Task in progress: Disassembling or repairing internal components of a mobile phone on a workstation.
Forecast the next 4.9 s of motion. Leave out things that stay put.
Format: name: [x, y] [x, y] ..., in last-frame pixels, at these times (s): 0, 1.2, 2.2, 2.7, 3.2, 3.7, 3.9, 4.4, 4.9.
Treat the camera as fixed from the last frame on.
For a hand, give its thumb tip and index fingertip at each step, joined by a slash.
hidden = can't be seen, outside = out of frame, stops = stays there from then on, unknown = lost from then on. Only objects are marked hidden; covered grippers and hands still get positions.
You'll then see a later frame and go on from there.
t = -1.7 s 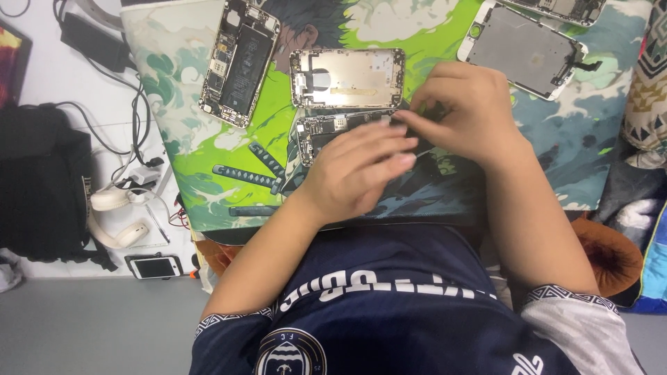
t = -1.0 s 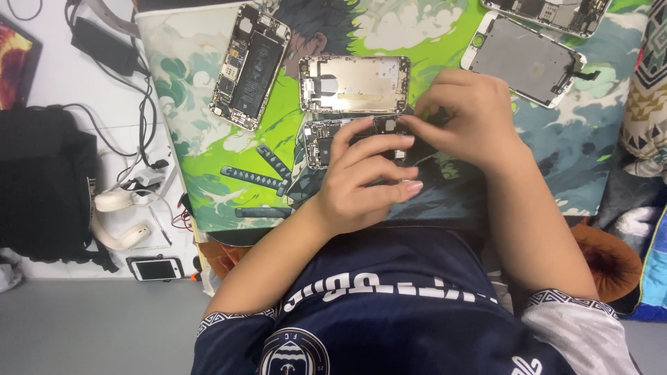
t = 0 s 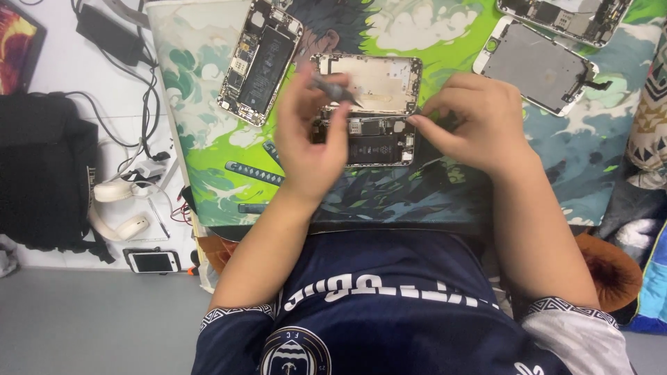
gray precision screwdriver: [336, 93] [369, 105] [363, 109] [360, 111] [369, 117] [383, 122] [385, 125] [385, 126] hidden
left hand: [348, 108]/[317, 74] [386, 116]/[345, 84] [398, 129]/[419, 118] [371, 120]/[349, 90] [379, 125]/[366, 95] [394, 131]/[389, 103] [394, 133]/[390, 108] [392, 134]/[385, 111] [417, 155]/[421, 157]
right hand: [411, 113]/[426, 121] [403, 111]/[402, 108] [401, 117]/[413, 120] [415, 116]/[427, 113] [413, 117]/[423, 115] stops

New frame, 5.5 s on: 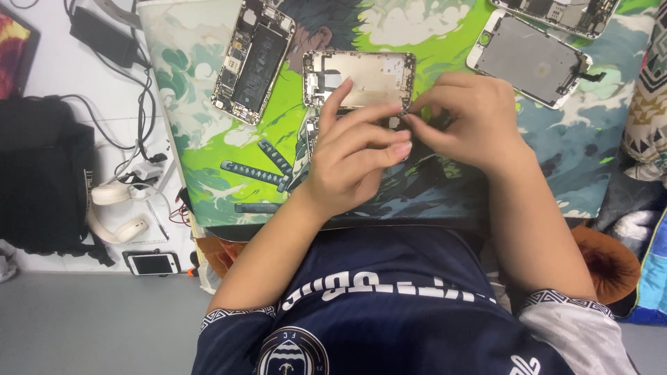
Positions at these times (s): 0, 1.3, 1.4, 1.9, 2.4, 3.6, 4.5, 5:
gray precision screwdriver: hidden [321, 81] [323, 81] [336, 92] [351, 101] [351, 102] [374, 149] hidden
left hand: [391, 147]/[407, 153] [332, 93]/[304, 65] [333, 93]/[307, 65] [352, 105]/[306, 74] [368, 115]/[321, 83] [367, 114]/[325, 83] [389, 156]/[369, 140] [402, 166]/[404, 153]
right hand: [409, 111]/[413, 116] [397, 117]/[413, 118] [398, 117]/[414, 119] [392, 114]/[401, 109] [386, 112]/[392, 111] [387, 113]/[392, 112] [404, 114]/[413, 116] [402, 113]/[414, 116]

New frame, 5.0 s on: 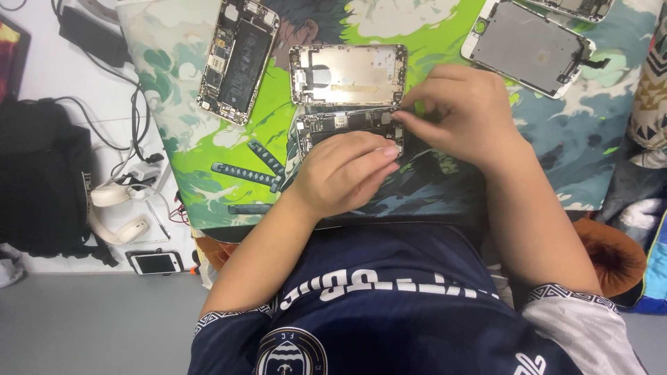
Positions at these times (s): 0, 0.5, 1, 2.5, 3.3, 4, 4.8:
left hand: [394, 164]/[394, 152] [394, 163]/[394, 149] [403, 187]/[416, 178] [394, 158]/[408, 151] [391, 142]/[389, 126] [390, 142]/[390, 127] [398, 151]/[408, 142]

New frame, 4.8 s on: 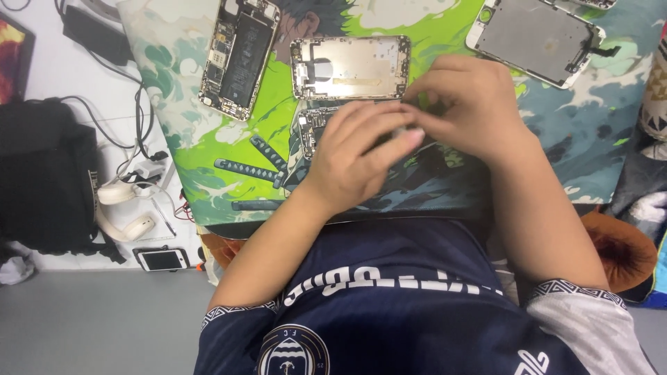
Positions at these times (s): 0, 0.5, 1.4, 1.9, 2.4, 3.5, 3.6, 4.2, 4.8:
gray precision screwdriver: [398, 132] [301, 67] [340, 91] [343, 93] [343, 93] [337, 105] hidden hidden hidden
left hand: [401, 145]/[411, 135] [308, 79]/[270, 49] [357, 103]/[308, 73] [359, 106]/[315, 76] [357, 105]/[313, 75] [344, 111]/[335, 93] [348, 118]/[344, 100] [367, 126]/[356, 128] [339, 120]/[354, 122]
right hand: [396, 101]/[409, 104] [397, 102]/[408, 106] [382, 100]/[385, 97] [381, 99]/[386, 99] [379, 103]/[384, 94] [400, 100]/[410, 102] stops

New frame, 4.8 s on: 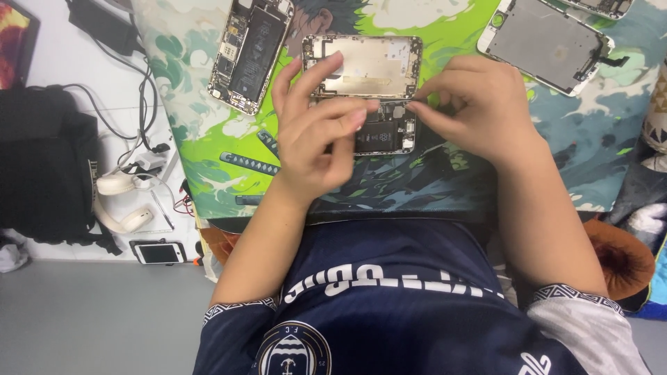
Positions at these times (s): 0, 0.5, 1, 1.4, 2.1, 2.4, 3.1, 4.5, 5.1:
gray precision screwdriver: hidden hidden [315, 78] [312, 68] [319, 64] [322, 69] [340, 79] hidden hidden
opened phone with black battery: [364, 128] [364, 128] [352, 121] stops
left hand: [352, 118]/[368, 120] [374, 119]/[365, 89] [327, 86]/[289, 55] [326, 80]/[284, 47] [335, 75]/[299, 48] [336, 80]/[302, 52] [356, 92]/[309, 58] [403, 129]/[398, 106] [431, 144]/[437, 146]
right hand: [410, 100]/[421, 102] [407, 114]/[415, 83] [384, 146]/[396, 84] [385, 144]/[394, 85] [396, 111]/[400, 88] [392, 107]/[398, 93] [385, 94]/[392, 92] [410, 95]/[417, 95] [409, 94]/[416, 97]

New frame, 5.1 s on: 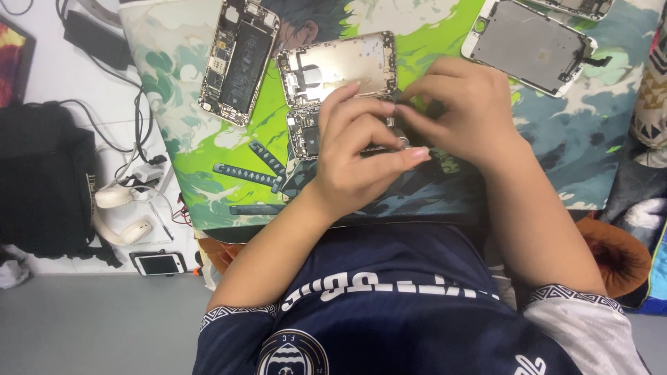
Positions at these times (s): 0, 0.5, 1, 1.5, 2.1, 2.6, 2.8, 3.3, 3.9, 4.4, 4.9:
gray precision screwdriver: hidden hidden [332, 99] [307, 76] [308, 74] [317, 82] [335, 91] [341, 97] [355, 106] [374, 111] [379, 109]
left hand: [417, 150]/[423, 151] [405, 148]/[412, 158] [344, 107]/[336, 87] [317, 87]/[281, 61] [319, 83]/[282, 56] [330, 93]/[283, 67] [347, 103]/[303, 75] [350, 108]/[315, 82] [366, 113]/[351, 89] [382, 121]/[372, 99] [386, 120]/[379, 96]
right hand: [396, 100]/[403, 102] [399, 99]/[404, 101] [397, 102]/[404, 103] [397, 100]/[402, 102] [399, 96]/[401, 102] [384, 100]/[389, 95] [372, 99]/[377, 90] [374, 103]/[377, 101] [382, 111]/[383, 92] [403, 93]/[408, 96] [403, 93]/[408, 97]

